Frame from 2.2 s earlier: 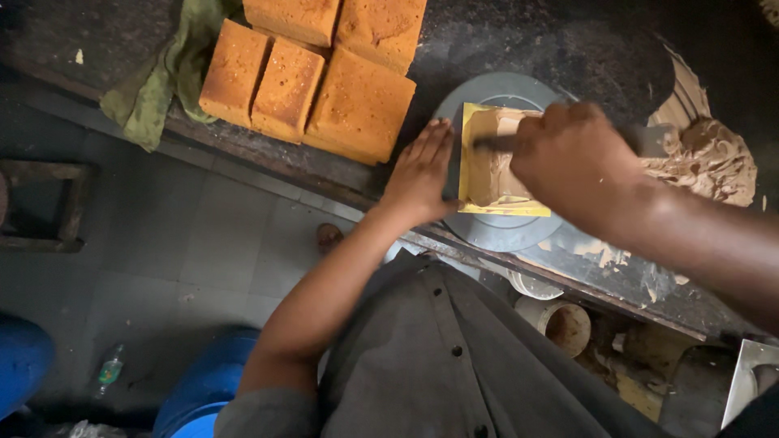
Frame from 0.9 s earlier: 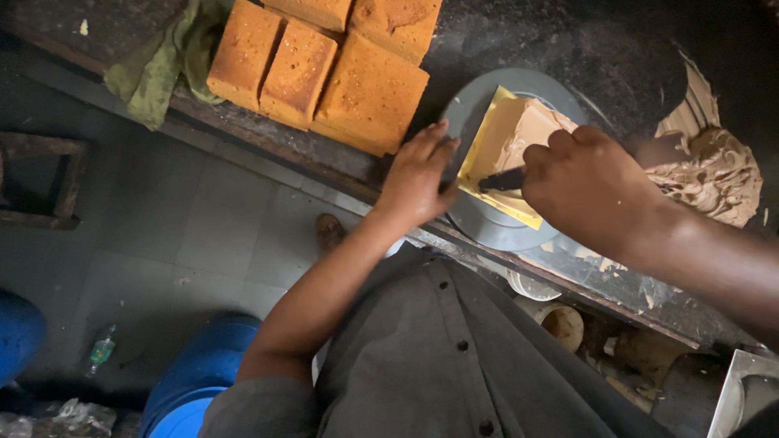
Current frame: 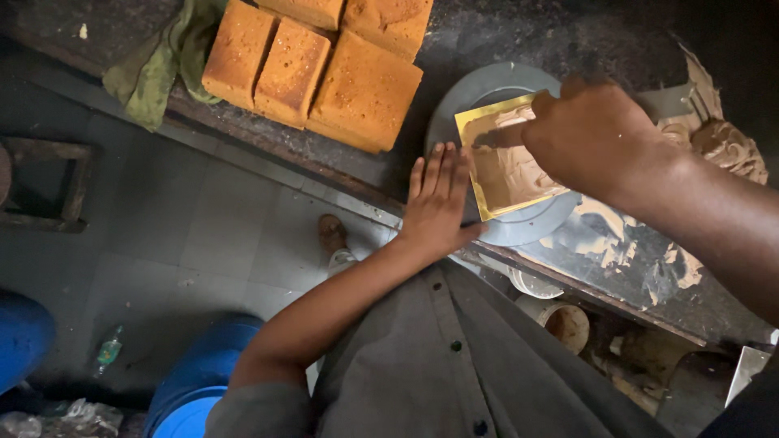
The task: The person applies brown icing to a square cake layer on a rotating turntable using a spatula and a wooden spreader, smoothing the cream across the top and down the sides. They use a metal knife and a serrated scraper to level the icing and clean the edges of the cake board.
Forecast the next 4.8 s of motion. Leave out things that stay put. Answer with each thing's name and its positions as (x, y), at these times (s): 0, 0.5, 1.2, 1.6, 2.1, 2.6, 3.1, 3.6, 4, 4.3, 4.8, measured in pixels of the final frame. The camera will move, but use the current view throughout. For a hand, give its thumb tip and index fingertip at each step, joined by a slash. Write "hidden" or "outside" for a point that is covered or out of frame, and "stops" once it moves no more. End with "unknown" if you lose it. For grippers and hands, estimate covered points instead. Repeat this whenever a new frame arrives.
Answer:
square iced cake on gold board: (511, 156) (514, 160) (525, 155) (520, 154) (508, 168) (493, 151) (479, 145) (480, 142) (466, 136) (471, 148) (495, 150)
round gray turntable: (512, 156) (514, 161) (517, 157) (509, 158) (501, 173) (489, 159) (475, 153) (475, 150) (461, 144) (466, 155) (492, 158)
long metal icing spatula: (509, 136) (525, 133) (576, 36) (716, 185) (616, 296) (643, 293) (748, 332) (755, 403) (765, 344) (775, 303) outside
left hand: (482, 229)/(461, 152) (474, 218)/(461, 145) (460, 210)/(439, 141) (450, 197)/(443, 147) (428, 195)/(428, 136) (427, 205)/(418, 142) (415, 208)/(403, 153) (416, 205)/(403, 148) (398, 195)/(388, 137) (400, 196)/(394, 135) (415, 191)/(419, 133)
right hand: (559, 137)/(517, 133) (583, 151)/(570, 133) (583, 83)/(587, 65) (627, 226)/(636, 207) (520, 300)/(526, 295) (526, 279)/(525, 272) (578, 266)/(586, 251) (573, 307)/(559, 291) (570, 264)/(555, 268) (555, 205)/(564, 213) (532, 144)/(545, 141)

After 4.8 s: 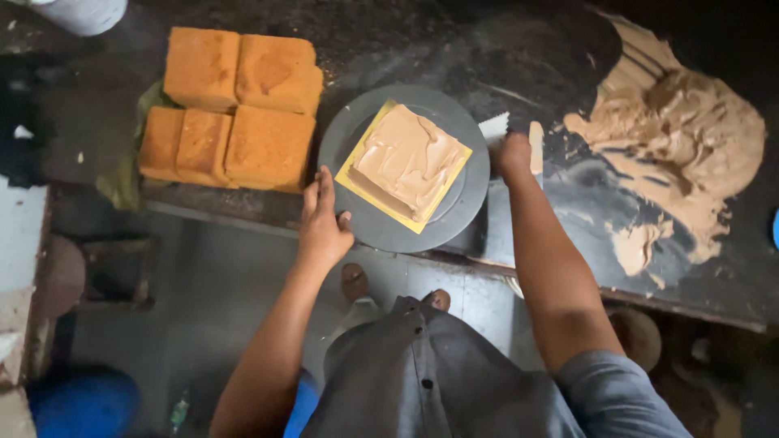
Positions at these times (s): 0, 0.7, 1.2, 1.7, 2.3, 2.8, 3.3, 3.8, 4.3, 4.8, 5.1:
white serrated triangular scraper: (494, 129) (550, 183) (522, 215) (489, 155) (467, 161) (453, 174) (439, 236) (519, 225) (475, 158) (458, 173) (429, 219)
left hand: (345, 216)/(322, 167) (347, 208)/(323, 158) (374, 216)/(316, 154) (373, 214)/(318, 147) stops
right hand: (492, 144)/(507, 137) (545, 200)/(562, 184) (526, 237)/(529, 224) (496, 174)/(494, 164) (471, 187)/(472, 169) (454, 202)/(454, 181) (469, 259)/(463, 241) (534, 242)/(532, 234) (489, 183)/(486, 171) (468, 202)/(465, 189) (448, 240)/(444, 227)

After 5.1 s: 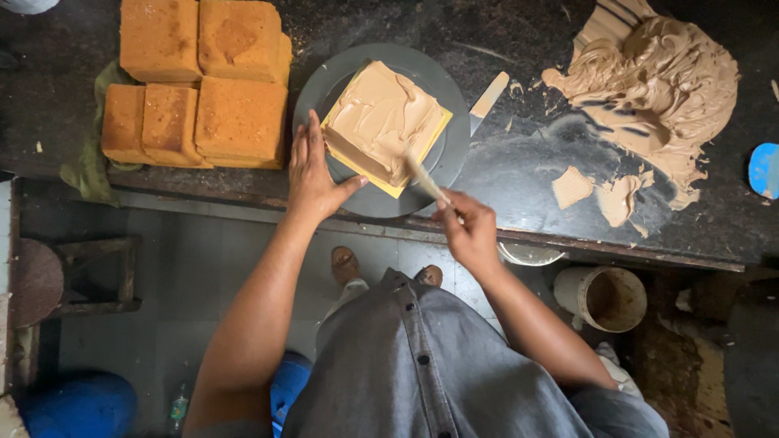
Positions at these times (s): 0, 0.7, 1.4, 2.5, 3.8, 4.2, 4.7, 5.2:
square iced cake on gold board: (383, 124) (372, 118) (464, 162) (453, 111) (436, 116) (429, 106) (428, 115) (425, 117)
round gray turntable: (381, 131) (371, 126) (472, 169) (446, 118) (432, 123) (427, 113) (425, 121) (422, 124)
white serrated triangular scraper: (422, 178) (496, 196) (534, 302) (537, 178) (437, 195) (557, 162) (520, 137) (500, 130)
left hand: (365, 182)/(307, 113) (369, 184)/(302, 134) (484, 312)/(511, 291) (419, 183)/(371, 104) (408, 174)/(362, 93) (405, 173)/(355, 99) (384, 174)/(352, 90) (395, 181)/(354, 97)
right hand: (444, 202)/(439, 189) (516, 225)/(513, 211) (533, 332)/(530, 319) (539, 210)/(546, 201) (464, 223)/(464, 208) (548, 191)/(548, 181) (528, 177)/(533, 162) (504, 169)/(510, 151)

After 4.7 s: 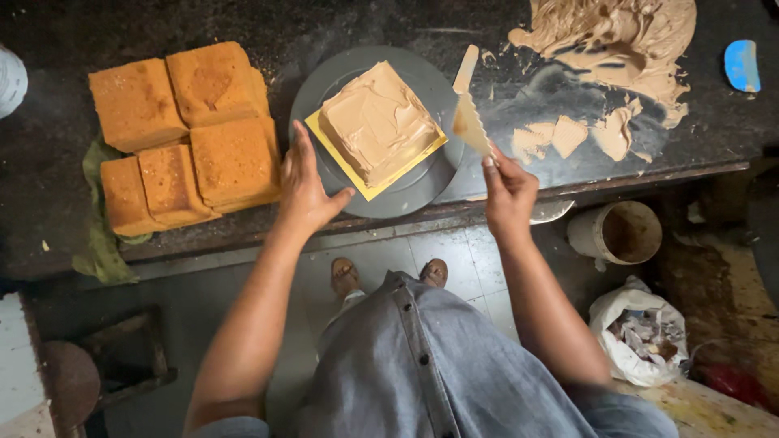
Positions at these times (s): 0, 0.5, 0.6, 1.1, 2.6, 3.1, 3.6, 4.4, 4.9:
square iced cake on gold board: (377, 127) (375, 129) (375, 129) (374, 127) (371, 122) (366, 123) (361, 121) (369, 116) (380, 120)
round gray turntable: (377, 133) (375, 136) (376, 136) (374, 133) (372, 126) (367, 126) (362, 124) (368, 120) (377, 123)
white serrated triangular scraper: (470, 124) (449, 123) (445, 125) (407, 160) (449, 125) (430, 127) (384, 174) (484, 177) (458, 123)
left hand: (352, 193)/(297, 124) (364, 197)/(302, 130) (365, 197)/(303, 130) (365, 195)/(302, 129) (355, 188)/(299, 106) (356, 189)/(294, 112) (355, 187)/(288, 115) (320, 181)/(273, 120) (351, 186)/(303, 107)
right hand: (488, 160)/(489, 145) (463, 159)/(464, 140) (458, 163)/(459, 144) (422, 197)/(419, 179) (467, 159)/(467, 144) (440, 165)/(440, 146) (402, 204)/(397, 186) (503, 185)/(502, 179) (478, 158)/(479, 142)

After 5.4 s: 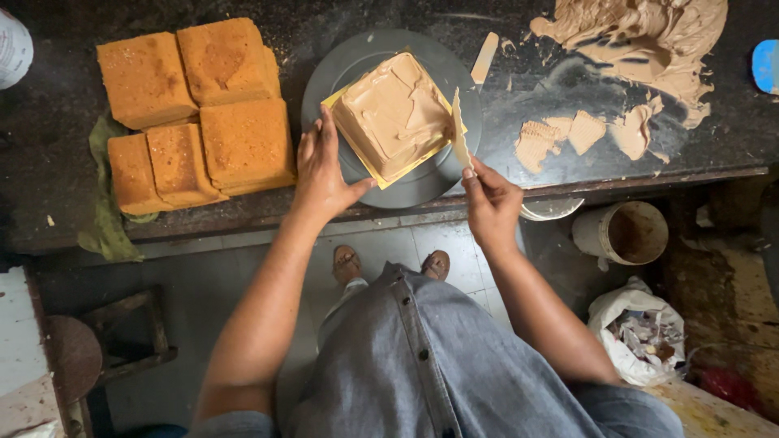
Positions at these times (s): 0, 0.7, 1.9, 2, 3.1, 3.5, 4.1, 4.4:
long metal icing spatula: (482, 68) (482, 68) (482, 68) (482, 68) (482, 68) (482, 68) (482, 68) (486, 86)
white serrated triangular scraper: (460, 131) (400, 198) (468, 125) (466, 125) (540, 123) (548, 196) (759, 129) (759, 129)
left hand: (374, 184)/(322, 107) (365, 188)/(320, 113) (362, 182)/(325, 104) (366, 182)/(327, 105) (349, 183)/(307, 124) (398, 216)/(393, 172) (475, 156)/(458, 108) (470, 129)/(459, 123)
right hand: (466, 172)/(468, 154) (438, 219)/(432, 204) (488, 160)/(487, 144) (485, 162)/(484, 147) (535, 173)/(535, 154) (568, 218)/(563, 211) (703, 161)/(710, 160) (616, 153)/(616, 139)

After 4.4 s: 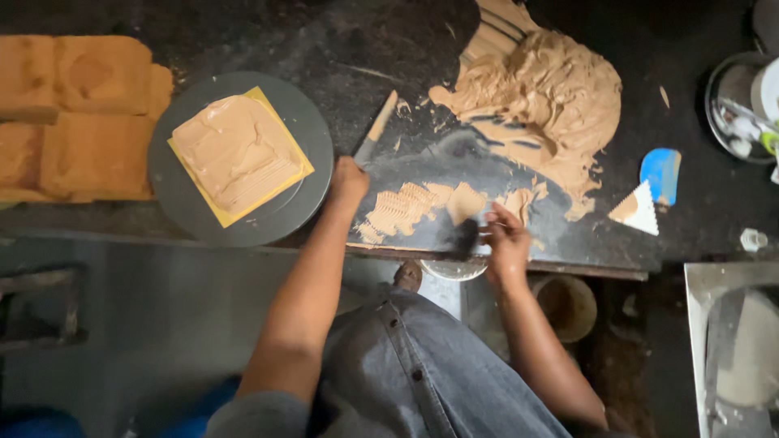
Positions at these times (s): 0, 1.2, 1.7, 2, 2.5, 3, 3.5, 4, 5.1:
long metal icing spatula: (374, 134) (438, 168) (505, 252) (381, 194) (396, 179) (353, 188) (366, 188) (325, 168) (259, 153)
left hand: (362, 173)/(354, 165) (402, 221)/(401, 207) (417, 285)/(419, 279) (348, 254)/(345, 245) (370, 236)/(361, 219) (346, 242)/(355, 236) (342, 270)/(337, 256) (319, 241)/(312, 219) (143, 389)/(108, 310)
right hand: (494, 218)/(499, 204) (425, 214)/(420, 209) (602, 151)/(603, 145) (419, 233)/(406, 210) (407, 210)/(381, 174) (368, 206)/(360, 175) (399, 208)/(399, 196) (338, 213)/(349, 161) (298, 206)/(300, 174)

